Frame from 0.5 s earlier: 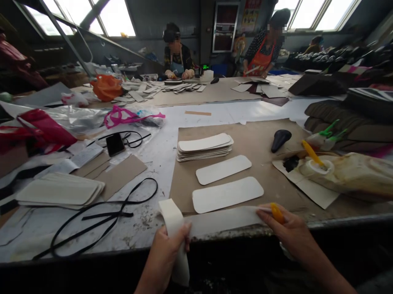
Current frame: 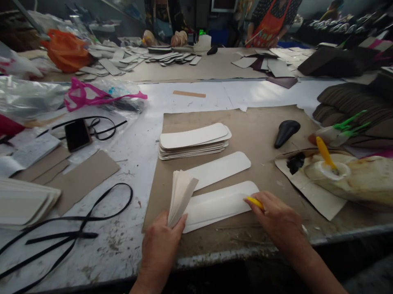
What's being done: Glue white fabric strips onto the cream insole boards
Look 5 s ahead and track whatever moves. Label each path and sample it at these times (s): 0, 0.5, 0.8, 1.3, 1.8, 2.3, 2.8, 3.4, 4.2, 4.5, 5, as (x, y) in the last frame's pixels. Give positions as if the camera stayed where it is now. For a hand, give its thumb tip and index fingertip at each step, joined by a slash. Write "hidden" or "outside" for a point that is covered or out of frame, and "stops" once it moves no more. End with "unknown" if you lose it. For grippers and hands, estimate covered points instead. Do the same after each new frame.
yellow-handled glue brush: (261, 207) (257, 199) (255, 197) (254, 196) (258, 194) (258, 192) (270, 189) (283, 214) (273, 160) (213, 178) (244, 168)
bundle of white fabric strips: (179, 200) (178, 203) (175, 201) (173, 201) (174, 202) (174, 202) (175, 200) (161, 218) (168, 184) (165, 190) (165, 189)
white fabric strip: (218, 205) (217, 201) (215, 201) (216, 204) (215, 204) (215, 204) (219, 204) (220, 223) (213, 214) stops
cream insole board: (220, 206) (220, 206) (220, 206) (220, 206) (220, 206) (220, 206) (222, 203) (220, 218) stops
cream insole board: (218, 170) (218, 170) (218, 170) (218, 170) (218, 170) (218, 170) (218, 170) (218, 170) (212, 176) (210, 178) (206, 179)
left hand: (183, 213)/(178, 217) (184, 213)/(178, 221) (182, 213)/(181, 218) (184, 213)/(177, 216) (181, 214)/(176, 218) (181, 214)/(178, 219) (180, 213)/(177, 213) (181, 222)/(178, 220) (181, 185)/(177, 191) (178, 190)/(175, 196) (178, 191)/(176, 196)
right hand: (249, 200)/(252, 202) (245, 193)/(250, 198) (243, 193)/(248, 195) (245, 193)/(250, 196) (248, 191)/(252, 195) (249, 190)/(253, 193) (252, 187)/(264, 198) (261, 201)/(271, 217) (253, 154)/(251, 163) (214, 165)/(207, 177) (241, 160)/(241, 169)

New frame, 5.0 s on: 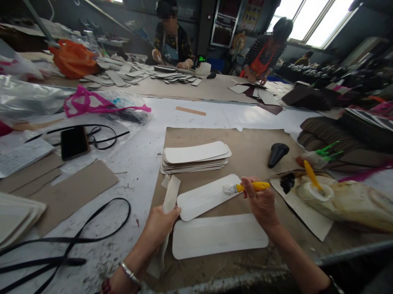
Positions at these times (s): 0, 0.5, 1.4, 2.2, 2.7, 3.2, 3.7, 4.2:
yellow-handled glue brush: (246, 187) (233, 204) (198, 225) (205, 226) (213, 232) (222, 185) (199, 186) (199, 187)
bundle of white fabric strips: (169, 206) (171, 203) (165, 240) (160, 237) (170, 240) (159, 250) (199, 240) (194, 233)
white fabric strip: hidden hidden hidden (187, 196) (189, 204) (230, 201) (217, 196) (215, 198)
left hand: (182, 209)/(179, 214) (183, 206)/(176, 215) (177, 238)/(187, 257) (182, 231)/(178, 224) (193, 238)/(187, 227) (158, 263)/(162, 269) (174, 234)/(182, 234) (170, 229)/(182, 227)
right hand: (243, 180)/(242, 188) (225, 200)/(223, 204) (181, 219)/(190, 238) (185, 219)/(189, 233) (192, 202)/(194, 211) (207, 195)/(220, 199) (193, 193)/(201, 195) (194, 197)/(201, 197)

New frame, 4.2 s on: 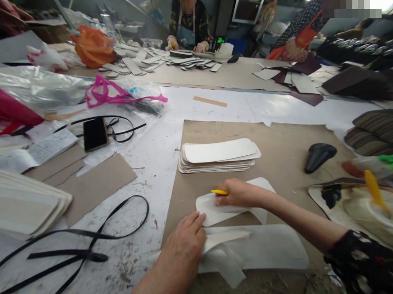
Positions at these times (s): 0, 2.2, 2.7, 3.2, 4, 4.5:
yellow-handled glue brush: (222, 193) (297, 177) (310, 218) (258, 149) (328, 186) (231, 203)
bundle of white fabric strips: (218, 247) (204, 234) (161, 207) (185, 150) (180, 216) (177, 223)
white fabric strip: (238, 204) (241, 199) (240, 239) stops
cream insole board: (235, 203) (241, 199) (240, 239) stops
cream insole board: (220, 150) (220, 150) (220, 150) (221, 150) (236, 202) (234, 200)
left hand: (191, 239)/(203, 236) (193, 233)/(196, 230) (171, 210)/(165, 215) (192, 159)/(186, 161) (197, 205)/(188, 218) (192, 205)/(191, 224)
right hand: (217, 204)/(224, 205) (279, 181)/(292, 188) (295, 212)/(304, 224) (253, 148)/(252, 148) (305, 178)/(295, 188) (237, 187)/(229, 197)

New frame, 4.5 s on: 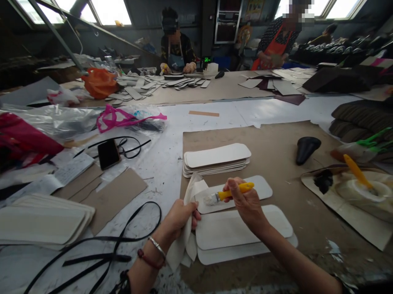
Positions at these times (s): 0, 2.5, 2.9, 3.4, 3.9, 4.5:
yellow-handled glue brush: (229, 194) hidden (219, 187) (211, 190) (225, 187) (258, 186)
bundle of white fabric strips: (187, 219) (158, 237) (206, 218) (211, 219) stops
white fabric strip: hidden hidden (237, 198) (233, 196) (231, 196) (225, 198)
left hand: (198, 203)/(200, 218) (181, 227)/(181, 233) (193, 226)/(202, 223) (194, 214)/(200, 211) stops

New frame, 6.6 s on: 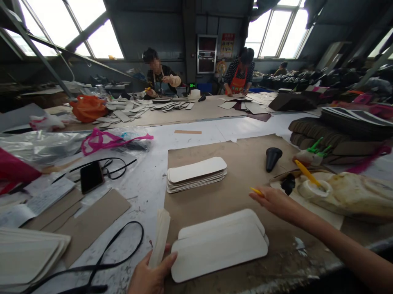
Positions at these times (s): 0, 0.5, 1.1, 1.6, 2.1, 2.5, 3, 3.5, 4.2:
yellow-handled glue brush: (259, 193) (228, 160) (246, 173) (199, 203) (230, 198) (225, 204) (205, 209) (233, 201) (201, 201)
bundle of white fabric strips: (160, 241) (162, 190) (161, 221) (165, 230) (164, 223) (164, 223) (165, 225) (163, 226) (148, 230)
white fabric strip: (219, 250) (210, 248) stops
cream insole board: (219, 251) (210, 248) stops
cream insole board: (197, 169) (198, 169) (203, 199) (204, 208) (199, 209) (196, 211) (196, 210) (193, 209) (179, 212)
left hand: (177, 250)/(170, 253) (170, 178)/(168, 183) (173, 208)/(166, 217) (174, 218)/(174, 229) (174, 218)/(173, 231) (174, 219)/(174, 231) (173, 220)/(174, 231) (171, 219)/(172, 229) (154, 213)/(158, 218)
right hand: (249, 193)/(255, 201) (221, 164)/(227, 167) (235, 173)/(245, 180) (201, 189)/(199, 200) (228, 189)/(230, 197) (217, 198)/(219, 205) (198, 203)/(199, 211) (230, 194)/(232, 201) (190, 188)/(193, 202)

